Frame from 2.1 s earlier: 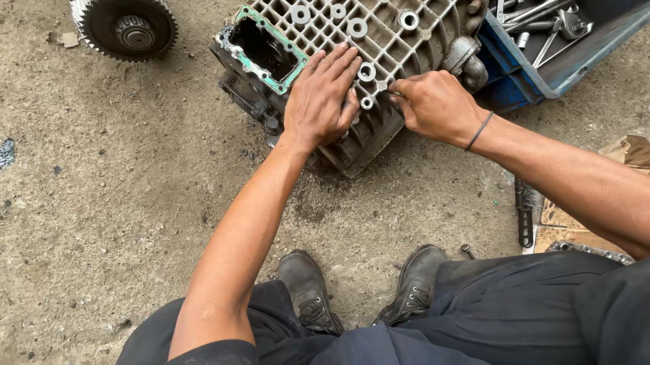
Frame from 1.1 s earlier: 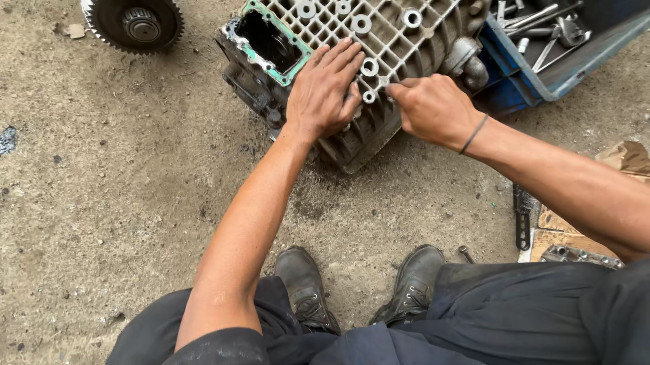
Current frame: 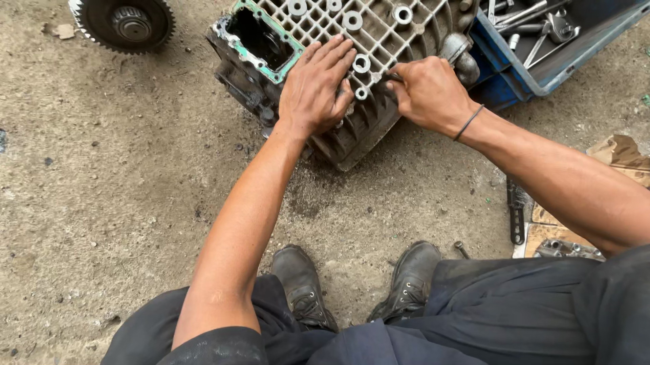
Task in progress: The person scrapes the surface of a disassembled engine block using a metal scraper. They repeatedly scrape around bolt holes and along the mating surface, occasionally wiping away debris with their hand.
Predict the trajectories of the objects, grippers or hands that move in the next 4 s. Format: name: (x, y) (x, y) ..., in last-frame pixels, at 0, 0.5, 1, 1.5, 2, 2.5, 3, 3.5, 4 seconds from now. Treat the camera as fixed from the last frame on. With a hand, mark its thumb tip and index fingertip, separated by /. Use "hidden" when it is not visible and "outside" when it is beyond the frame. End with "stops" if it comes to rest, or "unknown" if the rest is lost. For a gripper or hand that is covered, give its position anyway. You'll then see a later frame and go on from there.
flat metal scraper blade: (393, 77) (387, 83) (407, 85) (428, 86) (449, 88) (410, 63) (383, 112) (377, 124) (357, 123)
left hand: (343, 86)/(348, 49) (344, 82)/(347, 46) (340, 78)/(346, 43) (345, 75)/(356, 45) (357, 55)/(346, 16) (399, 85)/(427, 57) (359, 94)/(375, 91) (369, 105)/(373, 99) (306, 71)/(306, 36)
right hand: (389, 81)/(393, 81) (391, 84)/(394, 88) (369, 68)/(375, 63) (413, 147)/(395, 128) (450, 101)/(447, 87) (419, 81)/(424, 67) (369, 137)/(391, 132) (357, 132)/(367, 126) (357, 133)/(355, 118)

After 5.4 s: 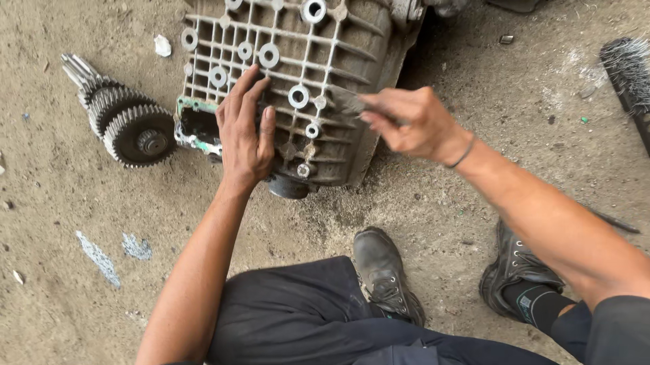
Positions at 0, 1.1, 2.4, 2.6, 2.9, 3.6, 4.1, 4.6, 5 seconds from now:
flat metal scraper blade: (357, 105) (348, 113) (366, 98) (371, 87) (358, 125) (360, 113) (352, 114) (359, 115) (359, 112)
left hand: (270, 107)/(263, 78) (270, 107)/(263, 79) (268, 97)/(262, 70) (265, 95)/(260, 69) (265, 95)/(259, 69) stops
right hand: (364, 118)/(358, 111) (369, 124)/(371, 128) (360, 107)/(362, 112) (365, 103)/(365, 108) (362, 122)/(356, 100) (360, 116)/(356, 104) (359, 123)/(357, 103) (358, 123)/(355, 112) (358, 123)/(358, 118)

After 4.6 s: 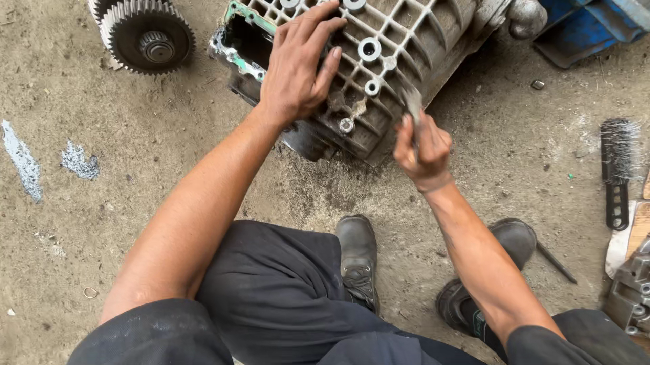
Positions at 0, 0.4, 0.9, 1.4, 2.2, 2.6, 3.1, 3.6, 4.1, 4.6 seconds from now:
flat metal scraper blade: (413, 109) (414, 107) (411, 116) (417, 129) (407, 124) (394, 115) (399, 116) (403, 99) (410, 98) (403, 109)
right hand: (409, 118)/(410, 106) (408, 118)/(410, 112) (408, 119)/(411, 110) (418, 140)/(416, 141) (400, 128)/(404, 110) (398, 132)/(407, 113) (398, 126)/(400, 121) (408, 105)/(398, 90) (408, 106)/(403, 93) (406, 111)/(396, 91)

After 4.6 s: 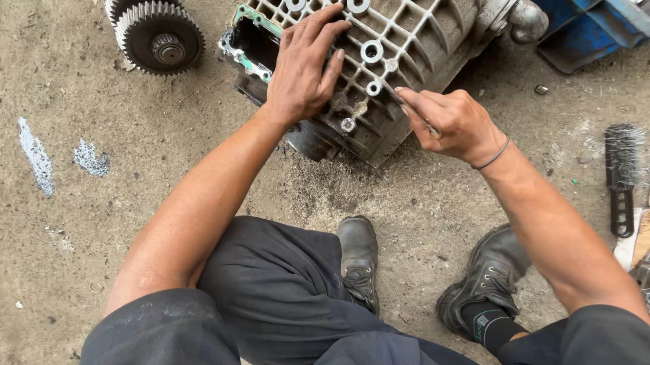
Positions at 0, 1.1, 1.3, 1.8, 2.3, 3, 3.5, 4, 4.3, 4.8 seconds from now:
flat metal scraper blade: (408, 107) (416, 92) (431, 79) (415, 115) (412, 95) (432, 130) (428, 135) (412, 135) (417, 133) (405, 141)
left hand: (339, 52)/(344, 22) (343, 50)/(346, 19) (347, 52)/(352, 19) (347, 55)/(353, 21) (342, 58)/(349, 27) (343, 70)/(351, 39) (348, 68)/(352, 36) (348, 68)/(350, 35) (343, 68)/(349, 35) (347, 67)/(356, 37)
right hand: (412, 109)/(402, 90) (419, 92)/(411, 76) (423, 88)/(416, 82) (414, 121)/(405, 111) (409, 108)/(405, 105) (422, 135)/(419, 129) (428, 132)/(425, 129) (409, 131)/(406, 121) (412, 130)/(407, 123) (411, 133)/(411, 114)

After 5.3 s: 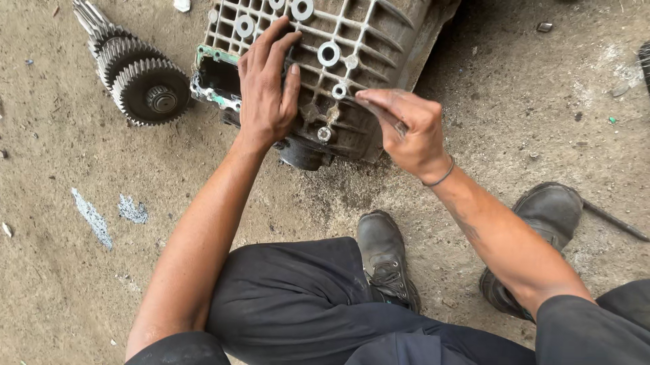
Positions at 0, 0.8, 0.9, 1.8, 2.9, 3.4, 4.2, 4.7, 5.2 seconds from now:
flat metal scraper blade: (378, 111) (367, 86) (377, 81) (383, 78) (394, 91) (380, 103) (387, 101) (385, 102) (381, 92)
right hand: (372, 107)/(361, 100) (374, 98)/(373, 85) (379, 92)/(379, 77) (377, 86)/(374, 83) (391, 89)/(392, 99) (381, 99)/(381, 97) (386, 105)/(391, 110) (385, 101)/(383, 103) (385, 93)/(382, 87)

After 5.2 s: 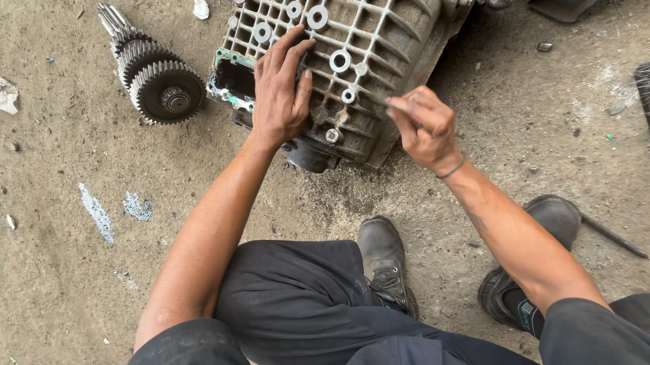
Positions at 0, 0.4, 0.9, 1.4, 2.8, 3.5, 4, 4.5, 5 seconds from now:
flat metal scraper blade: (388, 105) (381, 127) (388, 129) (371, 125) (396, 128) (412, 117) (409, 118) (403, 116) (407, 105)
left hand: (304, 74)/(307, 42) (301, 75)/(302, 43) (299, 75)/(300, 43) (301, 75)/(301, 43) (296, 71)/(294, 38) (299, 79)/(299, 48) stops
right hand: (392, 107)/(389, 101) (382, 118)/(383, 107) (383, 115)/(382, 101) (386, 122)/(374, 104) (397, 128)/(395, 109) (411, 122)/(411, 110) (401, 127)/(398, 119) (403, 122)/(399, 121) (405, 116)/(398, 112)

